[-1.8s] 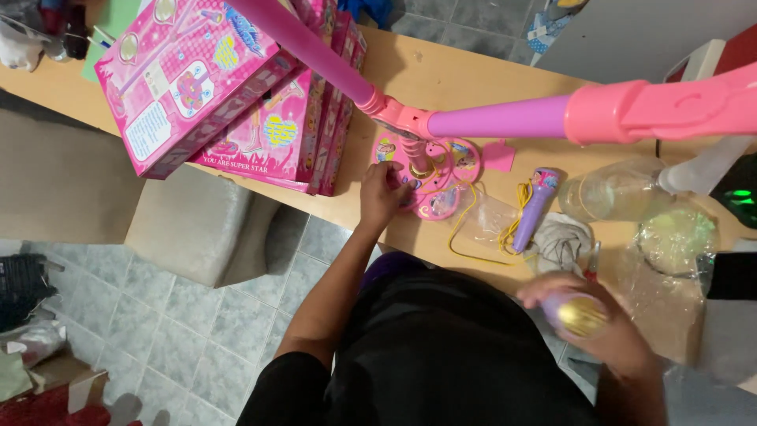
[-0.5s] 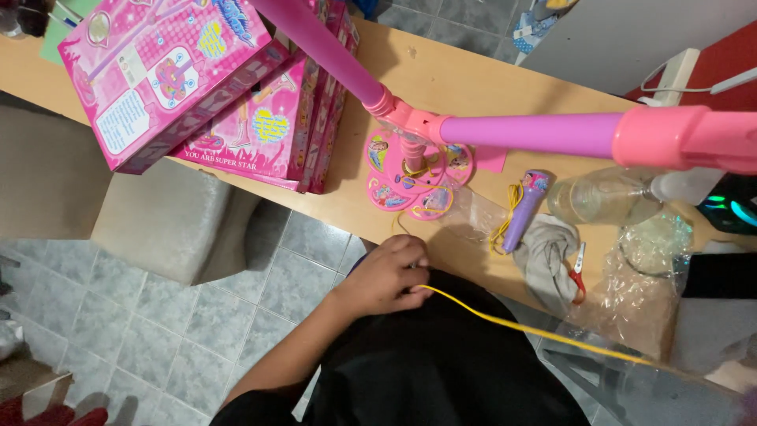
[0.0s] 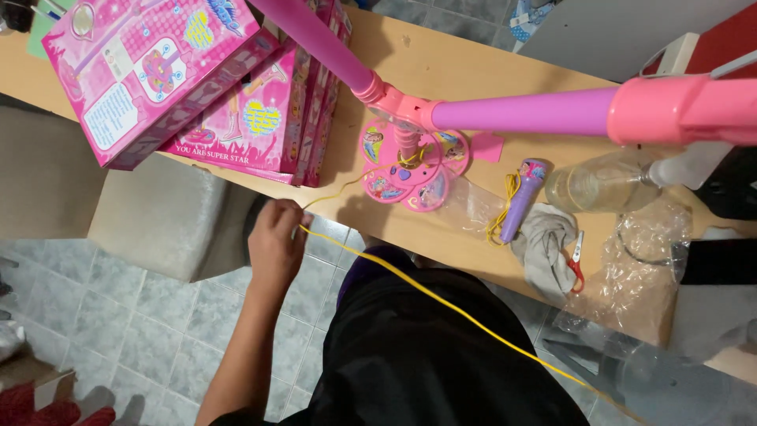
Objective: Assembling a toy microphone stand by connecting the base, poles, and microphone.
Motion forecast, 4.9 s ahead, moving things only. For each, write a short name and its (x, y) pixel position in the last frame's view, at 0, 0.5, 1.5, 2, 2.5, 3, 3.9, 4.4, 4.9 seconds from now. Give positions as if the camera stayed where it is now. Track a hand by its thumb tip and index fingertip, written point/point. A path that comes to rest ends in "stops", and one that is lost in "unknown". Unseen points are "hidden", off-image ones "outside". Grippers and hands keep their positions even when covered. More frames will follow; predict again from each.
purple toy microphone with yellow cord: hidden hidden (604, 236) (569, 265) (577, 282) (567, 277) (545, 271) (541, 269) (541, 266)
left hand: (308, 216)/(302, 221) (398, 286)/(426, 269) (398, 178)/(388, 172) (393, 168)/(385, 160) (402, 183)/(391, 164) (386, 177)/(390, 168) (385, 178)/(391, 165) (386, 174)/(388, 168) (395, 182)/(395, 172)

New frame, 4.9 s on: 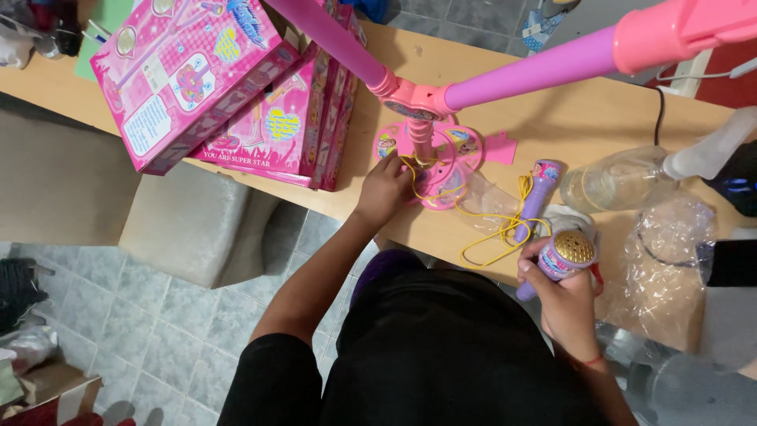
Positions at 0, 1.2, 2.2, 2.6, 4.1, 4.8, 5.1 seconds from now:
pink toy microphone stand: (415, 104) (415, 96) (443, 107) (449, 126) (442, 129) (438, 133) (445, 131)
purple toy microphone with yellow cord: (557, 259) (444, 160) (450, 159) (483, 210) (440, 169) (416, 163) (408, 195)
left hand: (410, 183)/(410, 174) (411, 201)/(420, 174) (417, 198)/(419, 180) (413, 183)/(415, 167) (408, 172)/(404, 160) stops
right hand: (522, 262)/(529, 256) (444, 174)/(446, 151) (440, 166)/(448, 149) (448, 207)/(463, 191) (432, 161)/(447, 146) (426, 156)/(431, 142) (412, 188)/(412, 170)

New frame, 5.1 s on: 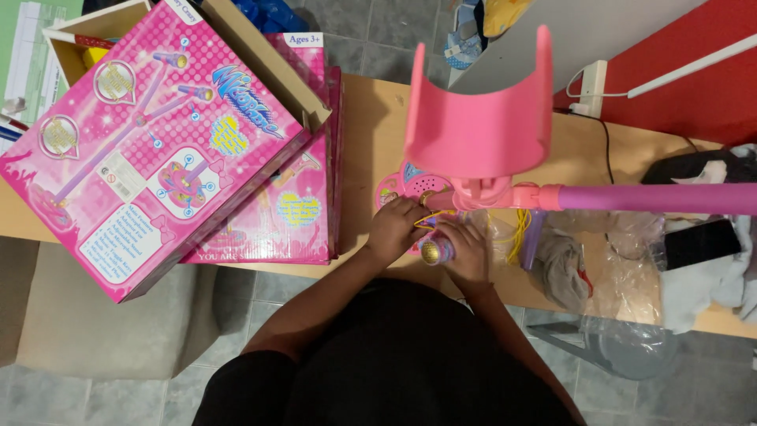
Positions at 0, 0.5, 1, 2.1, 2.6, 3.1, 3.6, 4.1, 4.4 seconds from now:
pink toy microphone stand: (485, 196) (484, 198) (483, 198) (500, 194) (500, 194) (501, 208) (496, 217) (502, 216) (492, 205)
purple toy microphone with yellow cord: (435, 251) (428, 256) (422, 257) (522, 279) outside outside outside (459, 65) (381, 91)
left hand: (429, 230)/(428, 214) (429, 231)/(430, 213) (430, 233)/(433, 212) (463, 301)/(482, 252) (424, 293)/(407, 212) (470, 248)/(519, 147) (490, 235)/(501, 189) (529, 200)/(551, 148) (454, 198)/(475, 53)
right hand: (436, 242)/(436, 226) (432, 257)/(430, 224) (434, 255)/(428, 225) (525, 306)/(500, 262) outside outside outside unknown

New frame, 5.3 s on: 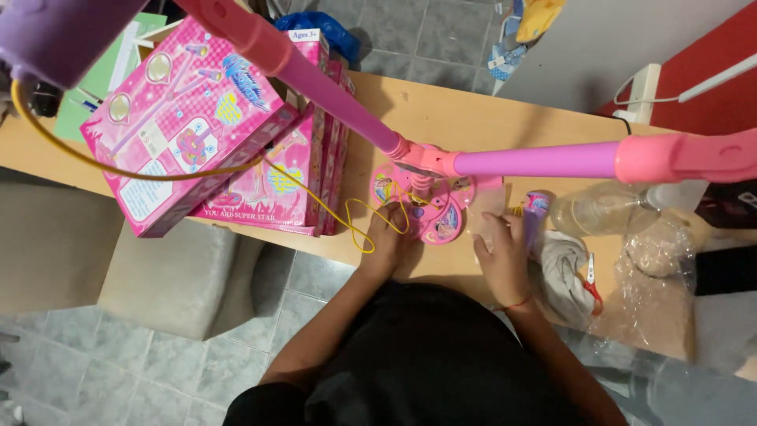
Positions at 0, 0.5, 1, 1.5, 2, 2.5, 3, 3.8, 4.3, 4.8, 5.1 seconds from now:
pink toy microphone stand: (420, 163) (410, 150) (415, 150) (420, 152) (418, 157) (416, 154) (411, 145) (396, 139) (393, 139) (403, 159) (403, 171)
left hand: (410, 222)/(406, 204) (409, 212)/(408, 200) (406, 209)/(406, 200) (404, 209)/(405, 203) (404, 207)/(404, 206) (407, 215)/(405, 208) (415, 212)/(404, 200) (422, 214)/(409, 196) (422, 218)/(411, 201) (411, 207)/(408, 197) (425, 220)/(418, 195)
right hand: (478, 236)/(483, 213) (439, 219)/(443, 189) (436, 222)/(440, 192) (435, 222)/(441, 192) (435, 224)/(440, 194) (436, 226)/(440, 195) (437, 226)/(440, 196) (438, 226)/(442, 196) (439, 227)/(442, 197) (436, 227)/(440, 197) (440, 228)/(453, 196)

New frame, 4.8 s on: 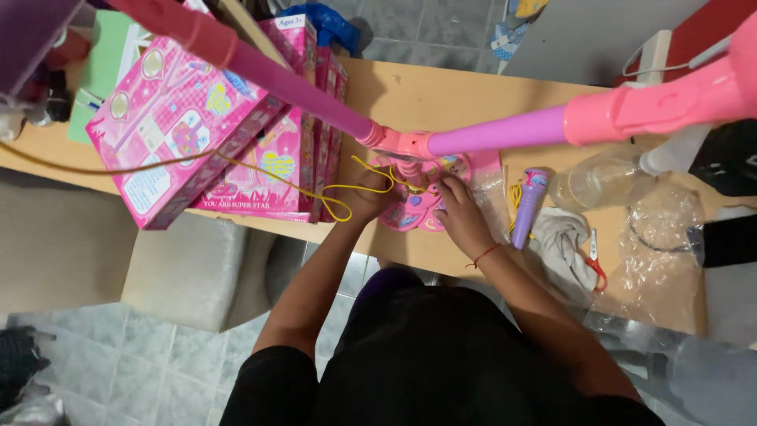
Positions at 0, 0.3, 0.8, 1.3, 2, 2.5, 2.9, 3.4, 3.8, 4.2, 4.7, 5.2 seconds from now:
pink toy microphone stand: (400, 147) (400, 155) (343, 81) (188, 152) (211, 205) (243, 255) (232, 242) (200, 127) (217, 124) (213, 129) (199, 138) (218, 191)
left hand: (406, 193)/(402, 182) (420, 204)/(412, 180) (414, 142)/(408, 138) (389, 167)/(363, 169) (371, 211)/(359, 203) (380, 238)/(392, 194) (372, 232)/(388, 173) (306, 165)/(308, 134) (285, 160)/(287, 127) (309, 159)/(305, 131) (348, 171)/(338, 139) (366, 199)/(372, 136)
right hand: (432, 211)/(434, 181) (435, 212)/(446, 179) (450, 223)/(447, 213) (473, 165)/(418, 155) (438, 211)/(405, 204) (434, 201)/(406, 186) (409, 200)/(388, 176) (425, 228)/(420, 172) (429, 244)/(440, 164) (429, 237)/(440, 161) (413, 208)/(405, 175) (425, 194)/(408, 177)

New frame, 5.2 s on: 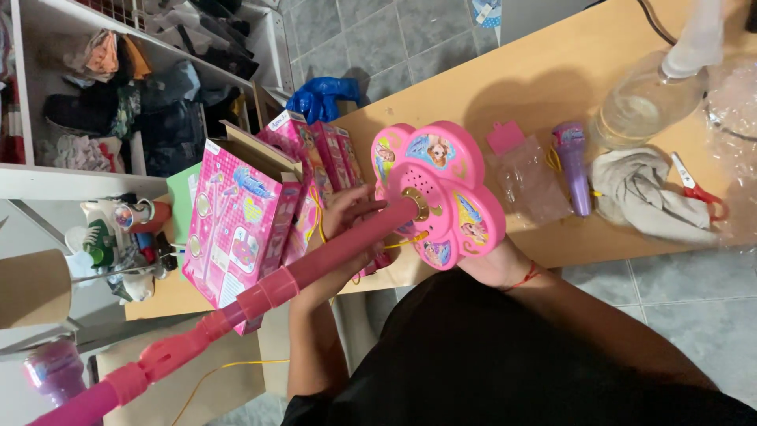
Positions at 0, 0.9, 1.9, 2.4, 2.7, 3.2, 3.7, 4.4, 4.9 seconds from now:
pink toy microphone stand: (266, 293) (292, 253) (381, 184) (394, 181) (397, 179) (400, 177) (398, 179) (397, 180) (395, 188)
left hand: (386, 247)/(366, 190) (401, 225)/(404, 205) (421, 207)/(417, 198) (426, 203)/(424, 191) (429, 204)/(423, 194) (416, 235)/(413, 213) (416, 236)/(413, 224) (417, 233)/(414, 218) (424, 237)/(419, 219)
right hand: (446, 212)/(427, 201) (465, 183)/(439, 190) (428, 221)/(430, 216) (427, 220)/(430, 215) (431, 221)/(433, 214) (427, 225)/(424, 212) (425, 225)/(425, 213) (436, 221)/(431, 210) (488, 228)/(483, 218)

